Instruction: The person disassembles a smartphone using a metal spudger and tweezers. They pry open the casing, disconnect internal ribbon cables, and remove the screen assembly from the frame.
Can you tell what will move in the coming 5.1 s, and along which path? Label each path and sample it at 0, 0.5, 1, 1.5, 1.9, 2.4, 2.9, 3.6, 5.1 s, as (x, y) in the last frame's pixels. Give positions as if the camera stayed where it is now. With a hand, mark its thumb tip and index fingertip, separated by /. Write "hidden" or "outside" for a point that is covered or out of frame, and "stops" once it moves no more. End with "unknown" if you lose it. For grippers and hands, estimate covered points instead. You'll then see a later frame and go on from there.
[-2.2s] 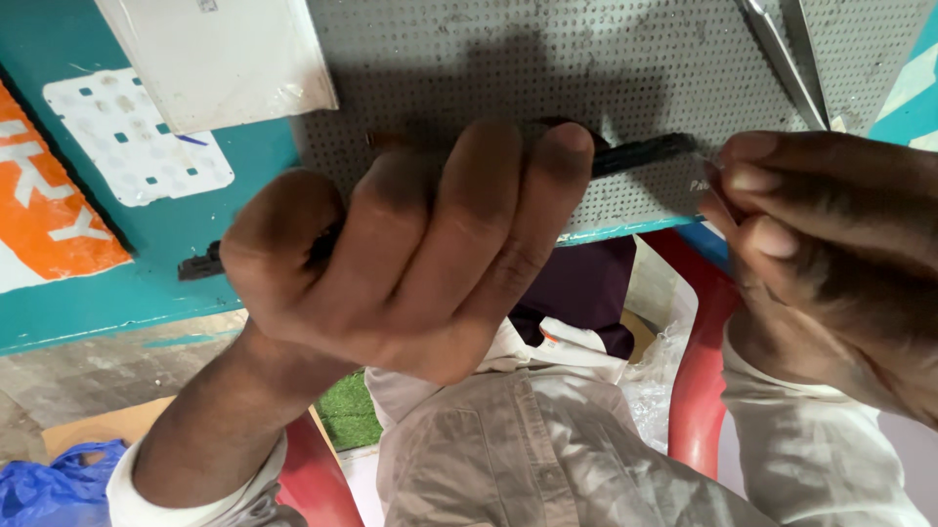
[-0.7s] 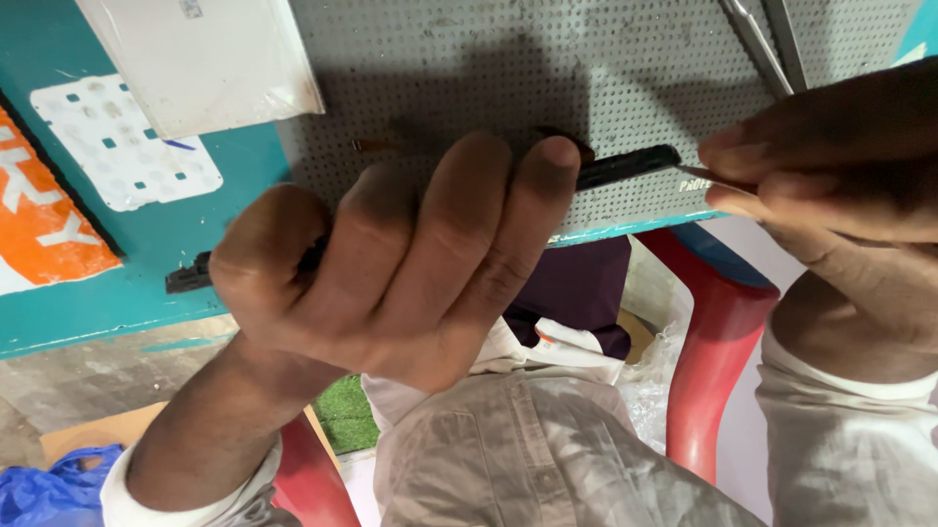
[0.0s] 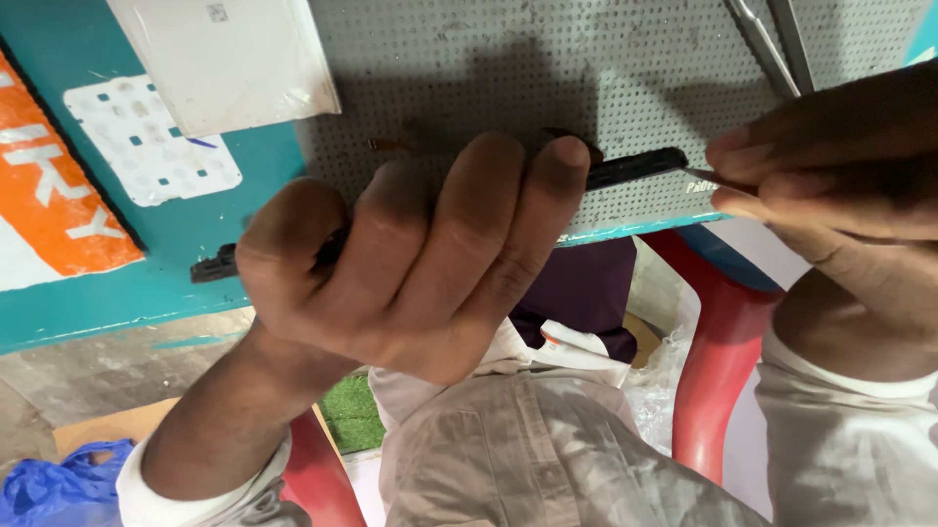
black opened smartphone with ribbon cable: (440, 212) (445, 221) (441, 204) (439, 210) (438, 209) (437, 205) (444, 213) (434, 231) (436, 242)
thin metal prying blade: (730, 184) (722, 194) (716, 201) (707, 232) (703, 224) (702, 217) (689, 217) (702, 213) (706, 200)
left hand: (515, 180)/(534, 133) (520, 197)/(545, 149) (501, 174)/(551, 119) (495, 173)/(544, 125) (491, 174)/(550, 122) (483, 174)/(545, 122) (504, 186)/(539, 137) (507, 185)/(544, 149) (573, 229)/(534, 179)
right hand: (748, 201)/(738, 156) (754, 202)/(738, 156) (756, 234)/(756, 198) (694, 243)/(728, 266) (683, 238)/(709, 258) (686, 228)/(701, 250) (663, 223)/(685, 247) (736, 277)/(723, 262) (698, 216)/(736, 205)

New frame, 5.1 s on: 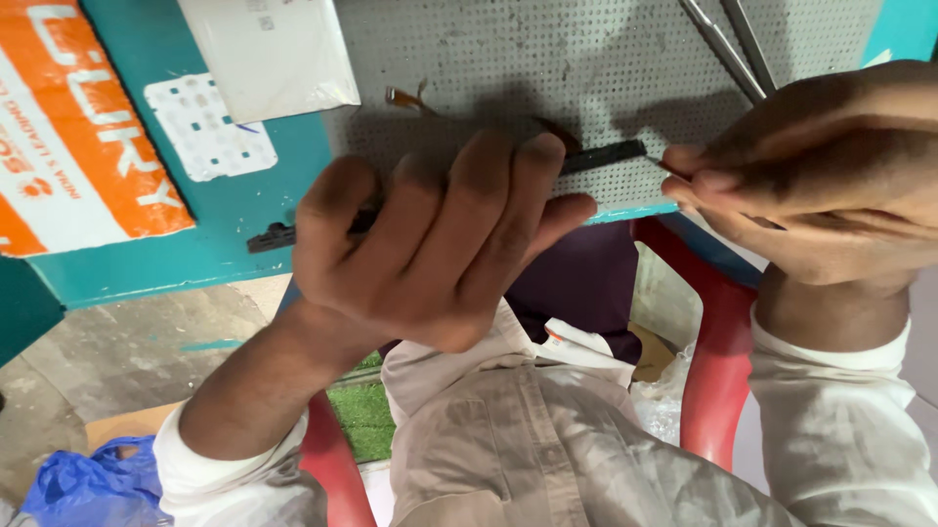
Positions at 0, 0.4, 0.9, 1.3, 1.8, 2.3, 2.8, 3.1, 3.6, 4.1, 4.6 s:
black opened smartphone with ribbon cable: (446, 195) (430, 202) (430, 198) (450, 192) (491, 171) (511, 257) (478, 366) (367, 308) (360, 280) (356, 281) (344, 367)
thin metal prying blade: (677, 173) (651, 160) (631, 157) (615, 154) (609, 81) hidden hidden hidden outside stops
metal tweezers: (742, 62) (742, 62) (742, 62) (742, 62) (742, 62) (742, 62) (742, 62) (742, 62) (749, 15) (774, 138) (801, 274)
left hand: (560, 185)/(525, 138) (538, 185)/(494, 148) (544, 225)/(507, 111) (506, 199)/(516, 115) (520, 172)/(522, 80) (329, 322)/(352, 189) (338, 340)/(475, 268) (227, 345)/(351, 206) (208, 270)/(374, 202) (238, 339)/(421, 210) (250, 483)/(422, 308)
right hand: (674, 191)/(702, 174) (650, 190)/(687, 211) (708, 132)/(743, 135) (629, 175)/(653, 166) (608, 169)/(624, 159) (632, 279)/(663, 309) (549, 442)/(568, 479) (632, 335)/(625, 346) (740, 133)/(733, 78) (833, 98)/(808, 93) (715, 365)/(697, 317)

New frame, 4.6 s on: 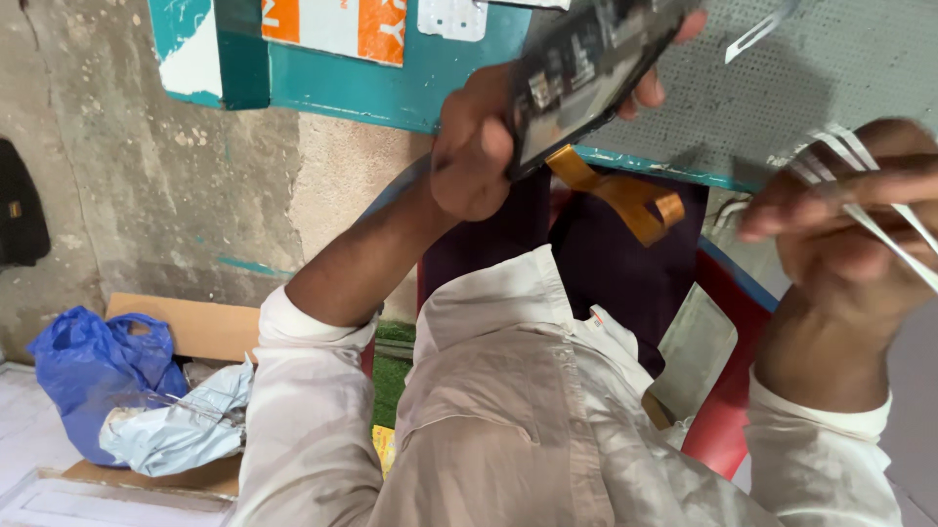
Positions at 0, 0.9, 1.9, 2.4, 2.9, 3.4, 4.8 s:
black opened smartphone with ribbon cable: (598, 76) (575, 102) (564, 101) (545, 100) (550, 102) (539, 103) (518, 100)
metal tweezers: (872, 205) (735, 214) (661, 257) (638, 254) (641, 256) (794, 188) (596, 143)
left hand: (488, 148)/(643, 77) (499, 41)/(620, 61) (496, 49)/(605, 80) (495, 43)/(583, 69) (519, 76)/(587, 72) (472, 62)/(579, 71) (425, 87)/(561, 65)
right hand: (815, 221)/(807, 184) (649, 175)/(672, 160) (602, 201)/(613, 194) (564, 209)/(577, 196) (583, 220)/(584, 201) (718, 228)/(779, 173) (656, 172)/(609, 143)

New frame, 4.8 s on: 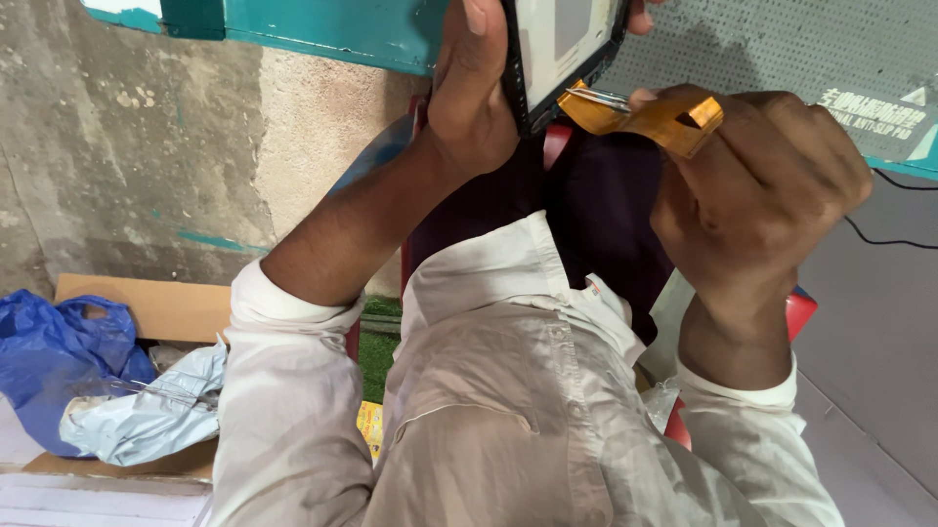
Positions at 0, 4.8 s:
metal tweezers: (623, 104) (596, 99)
right hand: (696, 137)/(652, 99) (654, 146)/(627, 123)

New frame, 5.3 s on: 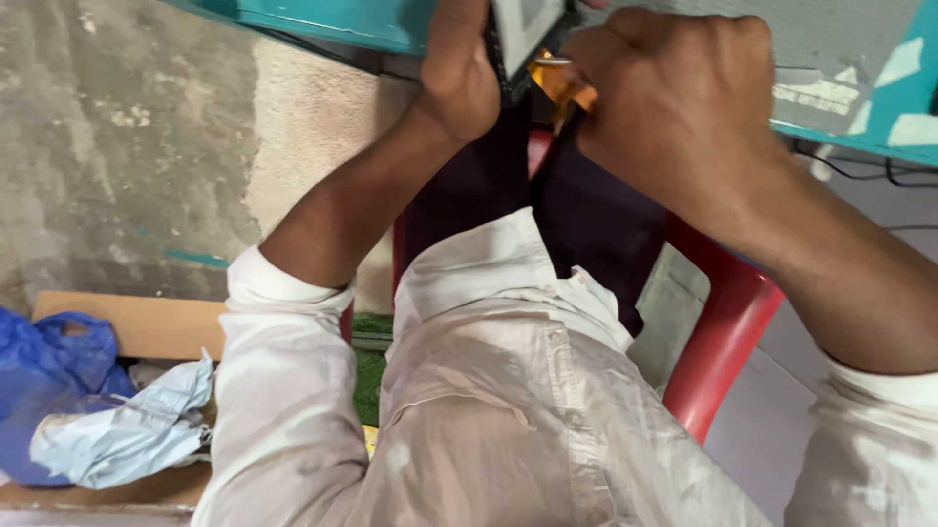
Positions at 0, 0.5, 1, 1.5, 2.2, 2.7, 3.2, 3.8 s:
black opened smartphone with ribbon cable: (528, 29) outside (511, 21) (513, 26) (469, 5) outside outside outside
metal tweezers: (560, 62) (551, 64) (542, 67) (535, 77) (609, 68) (669, 60) (581, 39) (572, 37)
left hand: (481, 22)/outside outside outside (493, 23)/outside (433, 8)/outside outside outside outside
right hand: (580, 86)/(595, 79) (576, 82)/(585, 82) (579, 98)/(581, 91) (571, 92)/(579, 79) (561, 77)/(575, 51) (596, 83)/(591, 42) (608, 56)/(610, 32) (590, 47)/(602, 46)

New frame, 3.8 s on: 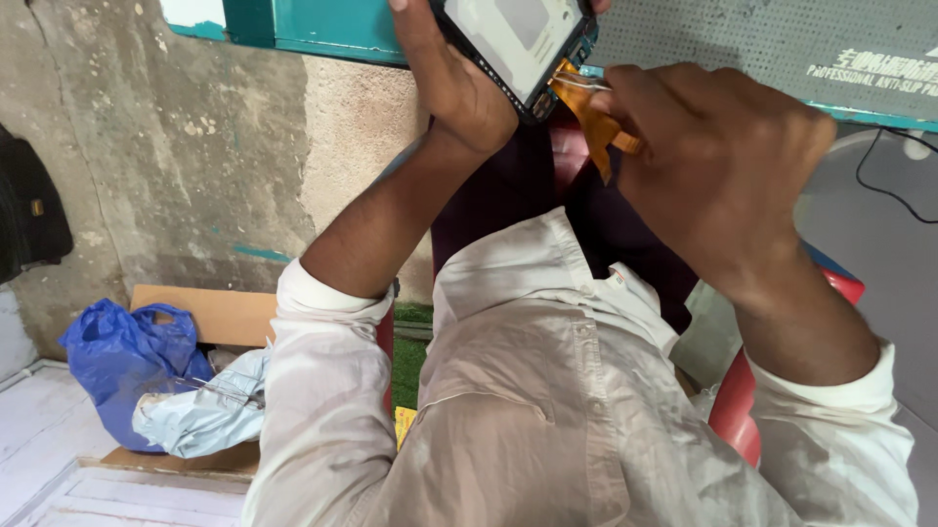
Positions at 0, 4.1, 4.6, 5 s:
black opened smartphone with ribbon cable: (516, 32) (648, 49) (725, 50) (683, 5)
right hand: (612, 93)/(623, 95) (762, 30)/(734, 41) (810, 51)/(789, 58) (886, 3)/(857, 31)

